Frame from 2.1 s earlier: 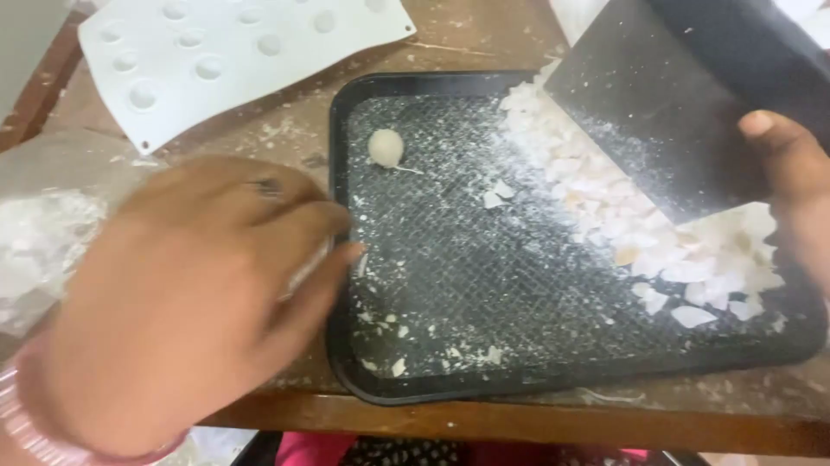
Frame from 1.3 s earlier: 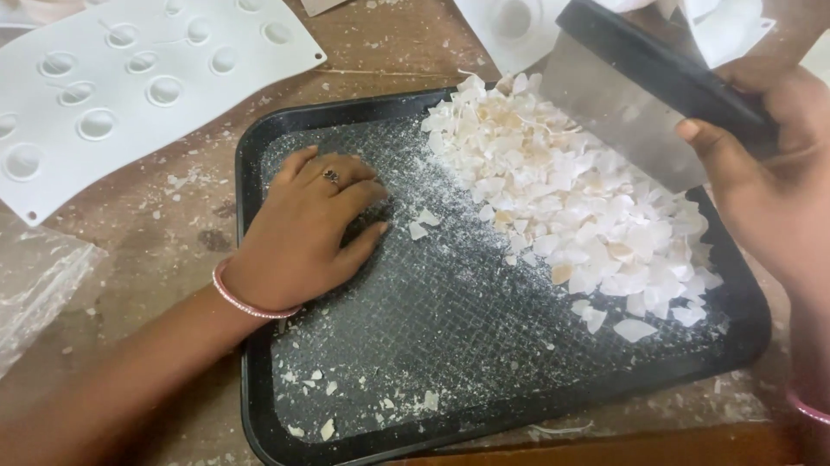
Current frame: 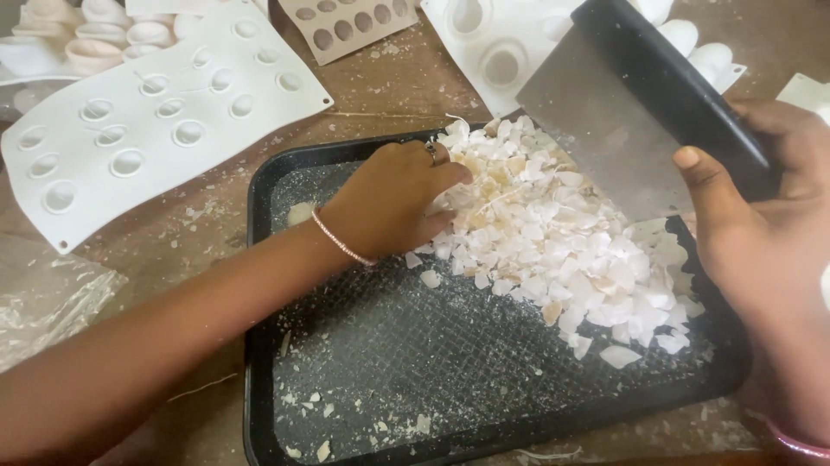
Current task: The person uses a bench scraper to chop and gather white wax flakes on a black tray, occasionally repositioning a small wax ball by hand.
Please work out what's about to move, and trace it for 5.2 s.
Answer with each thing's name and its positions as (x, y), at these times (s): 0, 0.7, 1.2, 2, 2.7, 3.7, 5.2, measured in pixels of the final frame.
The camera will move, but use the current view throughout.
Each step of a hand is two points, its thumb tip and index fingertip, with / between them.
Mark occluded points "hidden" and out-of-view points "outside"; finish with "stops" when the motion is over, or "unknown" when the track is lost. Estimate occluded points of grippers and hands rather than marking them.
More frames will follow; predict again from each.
metal bench scraper with black handle: (635, 110) (620, 128) (544, 216) (509, 253) (509, 247) (504, 252) (431, 225)
small white wax piece: hidden (426, 246) (426, 293) (426, 302) (440, 301) (442, 303) (440, 297)
left hand: (449, 211)/(468, 170) (425, 264)/(424, 233) (425, 318)/(415, 290) (434, 321)/(405, 312) (439, 318)/(423, 306) (435, 316)/(424, 305) (417, 330)/(423, 313)
right hand: (687, 153)/(731, 126) (672, 174)/(710, 142) (598, 270)/(632, 228) (550, 288)/(582, 227) (551, 291)/(579, 227) (551, 293)/(578, 230) (472, 268)/(471, 204)

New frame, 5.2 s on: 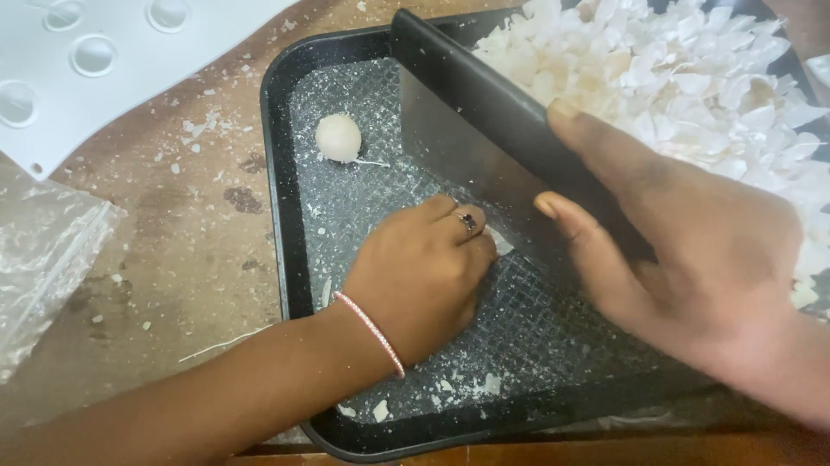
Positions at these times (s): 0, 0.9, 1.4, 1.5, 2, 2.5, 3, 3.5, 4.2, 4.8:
metal bench scraper with black handle: (506, 149) (531, 161) (507, 162) (516, 161) (486, 184) (470, 185) (496, 176) (507, 224) (616, 97) (529, 181)
small white wax piece: (498, 241) (505, 258) (501, 265) (495, 268) (495, 268) (495, 268) (495, 268) (464, 222) (429, 172) (462, 223)
left hand: (467, 279)/(475, 259) (478, 278)/(476, 276) (490, 276)/(473, 272) (468, 248)/(470, 213) (448, 211)/(459, 102) (468, 227)/(439, 120) (458, 224)/(447, 111) (344, 140)/(309, 25) (420, 188)/(408, 175) (459, 244)/(436, 244)
right hand: (556, 209)/(573, 119) (550, 190)/(643, 191) (527, 192)/(558, 158) (535, 192)/(557, 163) (516, 219)/(541, 192) (508, 222)/(523, 194) (539, 210)/(553, 183) (524, 245)/(549, 246) (651, 113)/(697, 57) (561, 233)/(608, 226)

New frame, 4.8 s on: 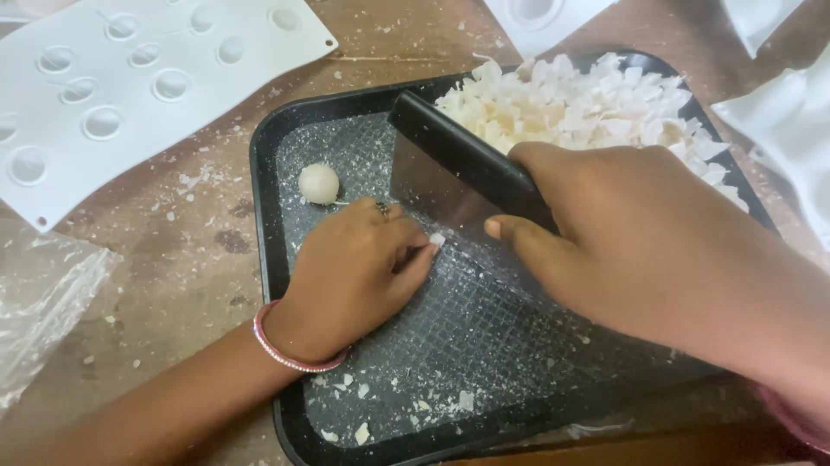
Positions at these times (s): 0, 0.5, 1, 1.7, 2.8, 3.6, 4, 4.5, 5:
metal bench scraper with black handle: (477, 194) (471, 190) (464, 188) (415, 170) (405, 168) (488, 128) (675, 64) (509, 266) (772, 36)
left hand: (431, 254)/(411, 256) (428, 254)/(414, 255) (428, 257)/(413, 260) (425, 260)/(413, 258) (424, 260)/(411, 257) (425, 258)/(418, 253) (428, 253)/(419, 245) (380, 216)/(382, 195) (401, 218)/(392, 197)
right hand: (506, 233)/(544, 227) (505, 223)/(541, 210) (495, 213)/(519, 196) (441, 193)/(469, 173) (438, 201)/(465, 182) (520, 163)/(525, 123) (710, 107)/(742, 88) (529, 272)/(516, 198) (818, 42)/outside

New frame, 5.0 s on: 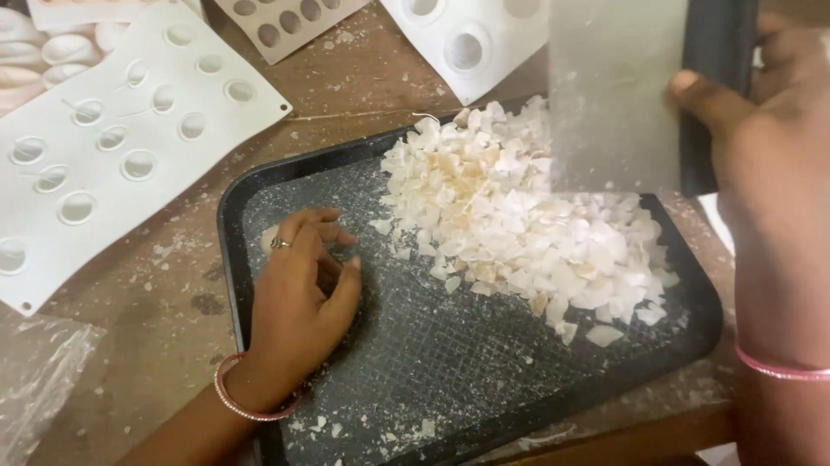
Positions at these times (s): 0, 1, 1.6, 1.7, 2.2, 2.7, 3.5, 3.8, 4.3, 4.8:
metal bench scraper with black handle: (642, 84) (652, 33) (681, 40) (665, 44) (598, 58) (655, 51) (659, 75) (645, 104) (595, 89) (626, 70)
pile of white wax flakes: (525, 220) (525, 220) (525, 220) (525, 220) (528, 208) (534, 206) (534, 206) (512, 211) (506, 218) (513, 212)
left hand: (351, 265)/(341, 247) (362, 264)/(349, 256) (365, 264)/(351, 246) (364, 263)/(352, 243) (365, 264)/(353, 247) (369, 265)/(358, 251) stops
right hand: (676, 88)/(701, 40) (674, 50)/(725, 3) (694, 35)/outside (691, 37)/outside (643, 67)/(669, 36) (690, 67)/(723, 12) (708, 57)/(730, 19) (688, 90)/(712, 54) (629, 116)/(632, 75) (668, 89)/(683, 43)

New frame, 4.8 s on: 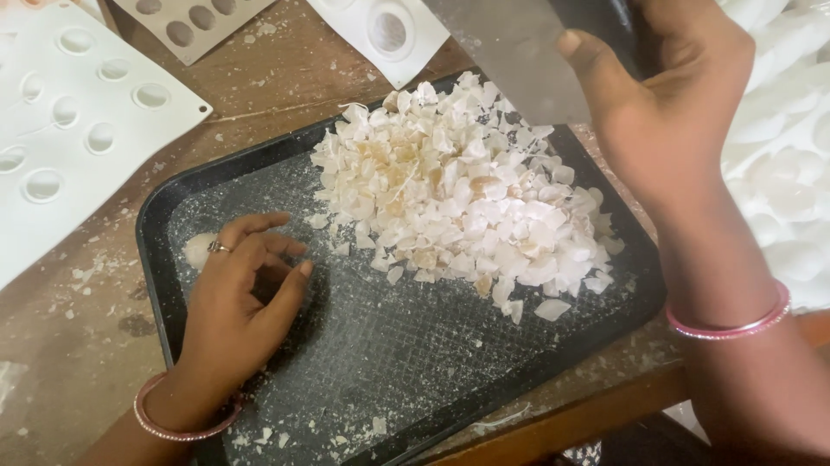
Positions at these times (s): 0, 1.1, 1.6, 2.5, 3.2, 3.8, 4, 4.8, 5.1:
metal bench scraper with black handle: (538, 39) (524, 49) (516, 63) (515, 64) (379, 241) (378, 264) (384, 264) (377, 254) (375, 247)
small white wax piece: hidden hidden hidden (405, 253) (365, 303) stops
left hand: (306, 270)/(293, 260) (482, 215)/(486, 183) (476, 200)/(484, 174) (414, 260)/(386, 251) (379, 336)/(349, 322) (361, 328)/(345, 309) (364, 329)/(350, 305) (360, 328)/(347, 318) (363, 325)/(353, 322)
right hand: (583, 56)/(589, 4) (581, 68)/(596, 8) (571, 77)/(584, 16) (567, 86)/(588, 43) (424, 245)/(425, 152) (416, 267)/(413, 212) (415, 266)/(411, 210) (420, 281)/(404, 209) (419, 277)/(409, 197)

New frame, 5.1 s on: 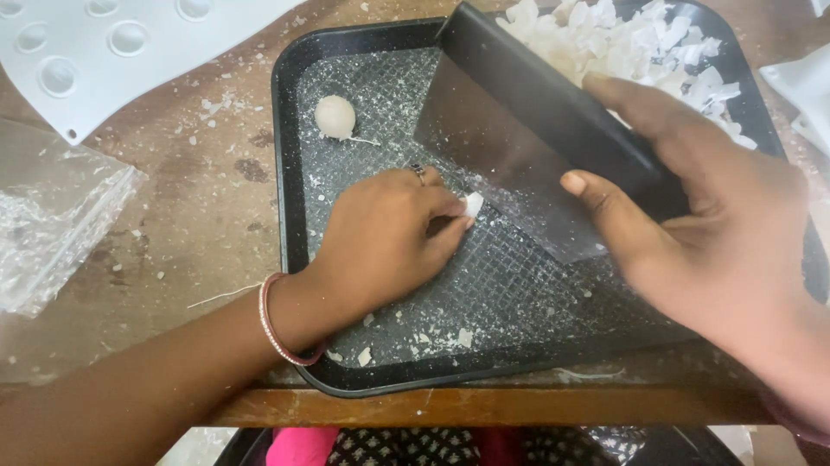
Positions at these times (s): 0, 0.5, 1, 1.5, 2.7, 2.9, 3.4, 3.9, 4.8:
metal bench scraper with black handle: (538, 136) (521, 136) (478, 124) (524, 137) (503, 151) (510, 149) (485, 137) (476, 121) (513, 114)
right hand: (574, 182)/(604, 87) (564, 182)/(577, 80) (520, 162)/(516, 62) (556, 166)/(595, 67) (541, 192)/(566, 116) (562, 191)/(583, 123) (539, 194)/(538, 104) (521, 160)/(512, 65) (557, 150)/(585, 70)

